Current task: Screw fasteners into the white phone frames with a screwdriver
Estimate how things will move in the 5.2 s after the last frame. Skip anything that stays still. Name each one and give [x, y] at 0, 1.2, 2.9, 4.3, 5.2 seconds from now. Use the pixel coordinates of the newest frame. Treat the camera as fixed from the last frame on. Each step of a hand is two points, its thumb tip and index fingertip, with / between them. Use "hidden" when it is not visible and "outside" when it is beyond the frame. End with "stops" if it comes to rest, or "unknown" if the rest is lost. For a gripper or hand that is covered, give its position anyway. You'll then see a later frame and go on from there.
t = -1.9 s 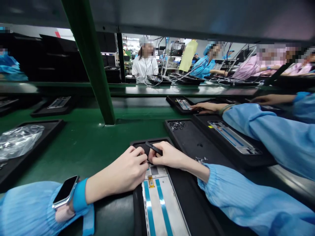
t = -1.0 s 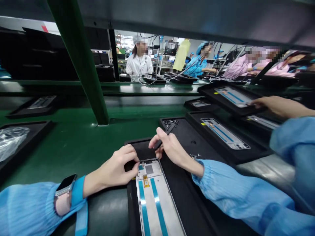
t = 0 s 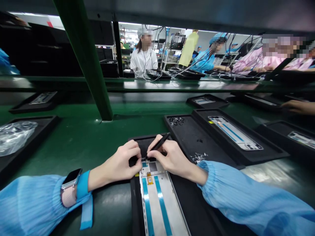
black pen-shaped tool: [159, 144] [159, 144] [314, 164] outside [182, 114]
black tray with white phone frame: [164, 197] [164, 197] [149, 107] [136, 97] [136, 97]
black tray with white phone frame: [235, 133] [235, 133] [235, 133] [143, 182] [164, 188]
left hand: [139, 158]/[140, 163] [141, 161]/[145, 165] [137, 124]/[137, 123] [121, 110]/[125, 114] [146, 136]/[144, 137]
right hand: [148, 150]/[149, 153] [148, 149]/[152, 153] outside/[279, 161] [185, 210]/[182, 208] [179, 119]/[177, 120]

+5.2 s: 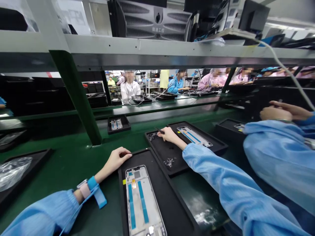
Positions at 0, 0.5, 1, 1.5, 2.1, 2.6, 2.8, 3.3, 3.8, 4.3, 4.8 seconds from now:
black pen-shaped tool: [160, 131] [161, 134] [146, 169] [146, 170] [147, 158] [143, 161] [143, 164] [143, 167] [141, 171] [141, 162] [139, 159]
left hand: [131, 154]/[130, 155] [132, 153]/[131, 156] [138, 161]/[140, 170] [138, 160]/[137, 167] [136, 160]/[136, 165] [129, 177]/[134, 171] [130, 179]/[135, 170] [131, 181]/[133, 174] [131, 180]/[135, 175] [129, 179]/[135, 178] [129, 179]/[135, 180]
right hand: [159, 135]/[158, 137] [158, 136]/[159, 139] [141, 162]/[138, 162] [141, 162]/[138, 161] [138, 159]/[139, 163] [139, 165]/[139, 169] [139, 169]/[138, 171] [140, 172]/[138, 174] [140, 174]/[137, 175] [139, 171]/[138, 173] [137, 170]/[137, 172]

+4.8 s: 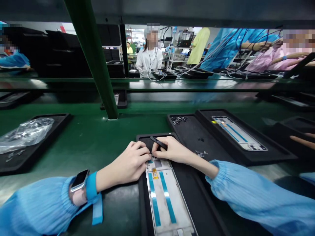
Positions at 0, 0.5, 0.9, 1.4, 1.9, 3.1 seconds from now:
black pen-shaped tool: [158, 142] [166, 140] [162, 140] [157, 140] [159, 141] [162, 143]
left hand: [145, 160]/[152, 162] [141, 154]/[146, 159] [141, 154]/[146, 158] [141, 153]/[146, 158] [141, 153]/[146, 158] [143, 155]/[148, 160]
right hand: [155, 153]/[155, 155] [154, 140]/[154, 143] [153, 147]/[155, 147] [150, 148]/[153, 150] [152, 147]/[155, 149] [152, 148]/[154, 152]

